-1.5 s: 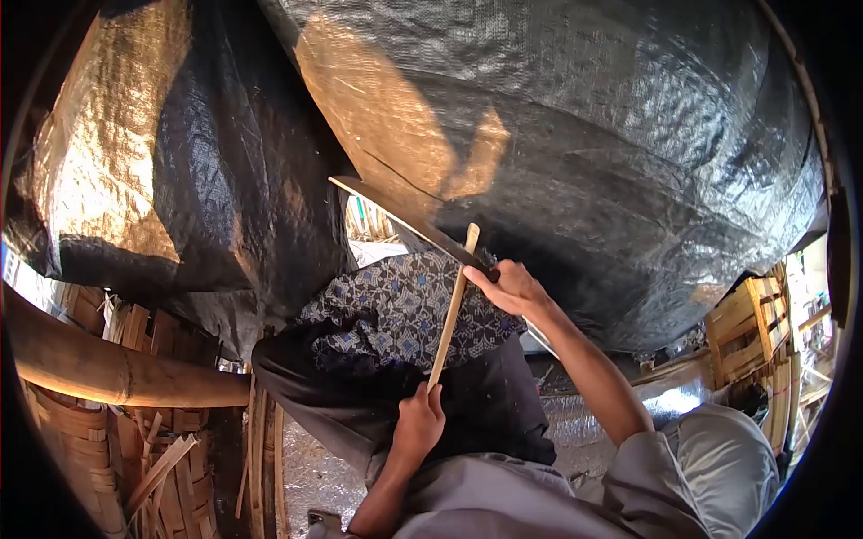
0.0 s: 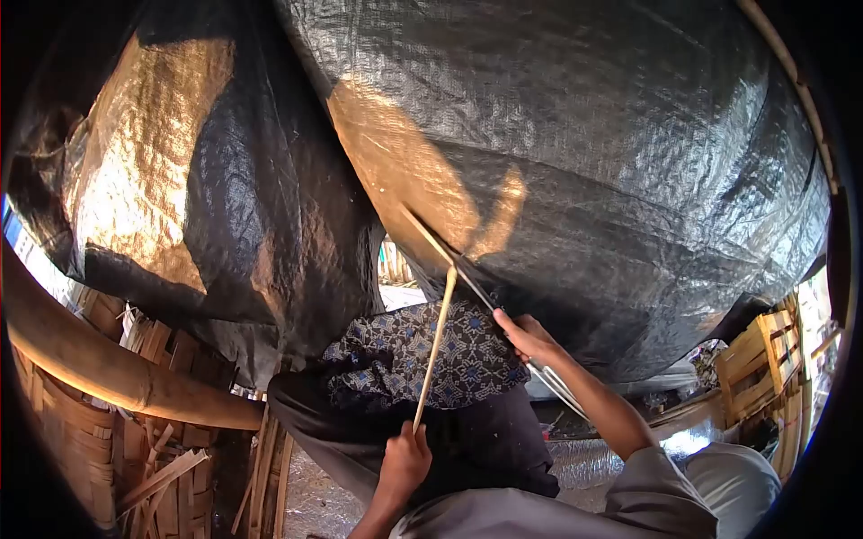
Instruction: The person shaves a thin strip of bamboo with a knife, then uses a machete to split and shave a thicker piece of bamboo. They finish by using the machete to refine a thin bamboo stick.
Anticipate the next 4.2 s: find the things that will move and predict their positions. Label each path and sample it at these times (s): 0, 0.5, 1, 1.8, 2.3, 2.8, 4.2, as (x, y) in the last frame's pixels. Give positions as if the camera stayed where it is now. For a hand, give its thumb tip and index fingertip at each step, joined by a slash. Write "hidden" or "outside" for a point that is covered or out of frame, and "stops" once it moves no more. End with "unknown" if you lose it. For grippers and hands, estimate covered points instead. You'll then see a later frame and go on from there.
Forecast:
machete with long dark blade: (461, 272) (452, 265) (423, 329) (417, 322) (421, 324) (414, 345) (429, 319)
long pale bamboo strip: (434, 350) (466, 341) (467, 368) (496, 291) (481, 341) (494, 315) (467, 356)
left hand: (422, 429)/(415, 438) (457, 355)/(463, 373) (450, 397)/(458, 413) (474, 367)/(470, 362) (457, 409)/(462, 421) (470, 400)/(462, 402) (470, 378)/(474, 388)
right hand: (499, 310)/(515, 341) (503, 333)/(509, 349) (483, 362)/(503, 354) (483, 366)/(500, 354) (481, 364)/(503, 360) (478, 378)/(495, 365) (488, 360)/(505, 348)

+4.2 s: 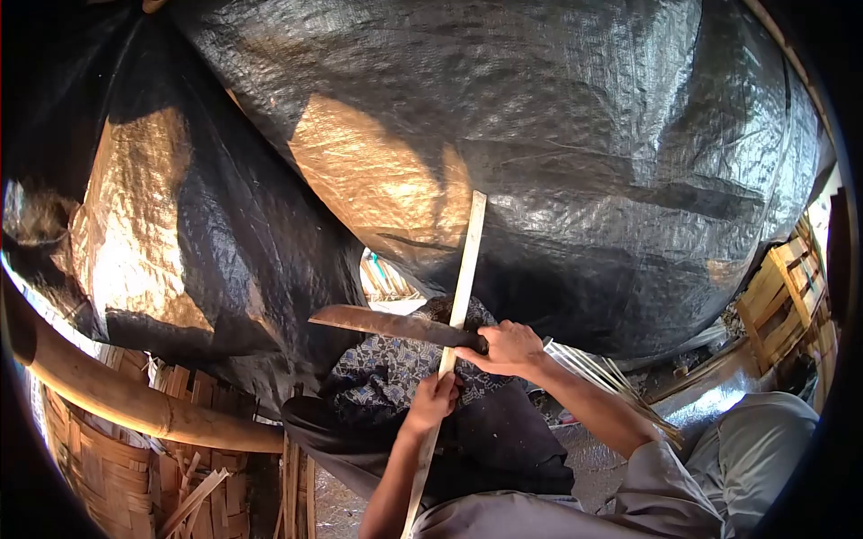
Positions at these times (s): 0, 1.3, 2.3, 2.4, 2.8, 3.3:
machete with long dark blade: (401, 326) (390, 347) (382, 355) (380, 353) (379, 337) (385, 324)
long pale bamboo strip: (449, 356) (451, 338) (436, 335) (435, 335) (435, 338) (433, 353)
left hand: (454, 377)/(461, 386) (442, 366)/(449, 381) (426, 357)/(439, 370) (426, 356)/(439, 368) (424, 381)/(434, 399) (423, 378)/(433, 397)
right hand: (461, 357)/(485, 343) (456, 369)/(479, 357) (443, 373)/(478, 367) (441, 371)/(477, 367) (438, 358)/(467, 363) (443, 352)/(468, 349)

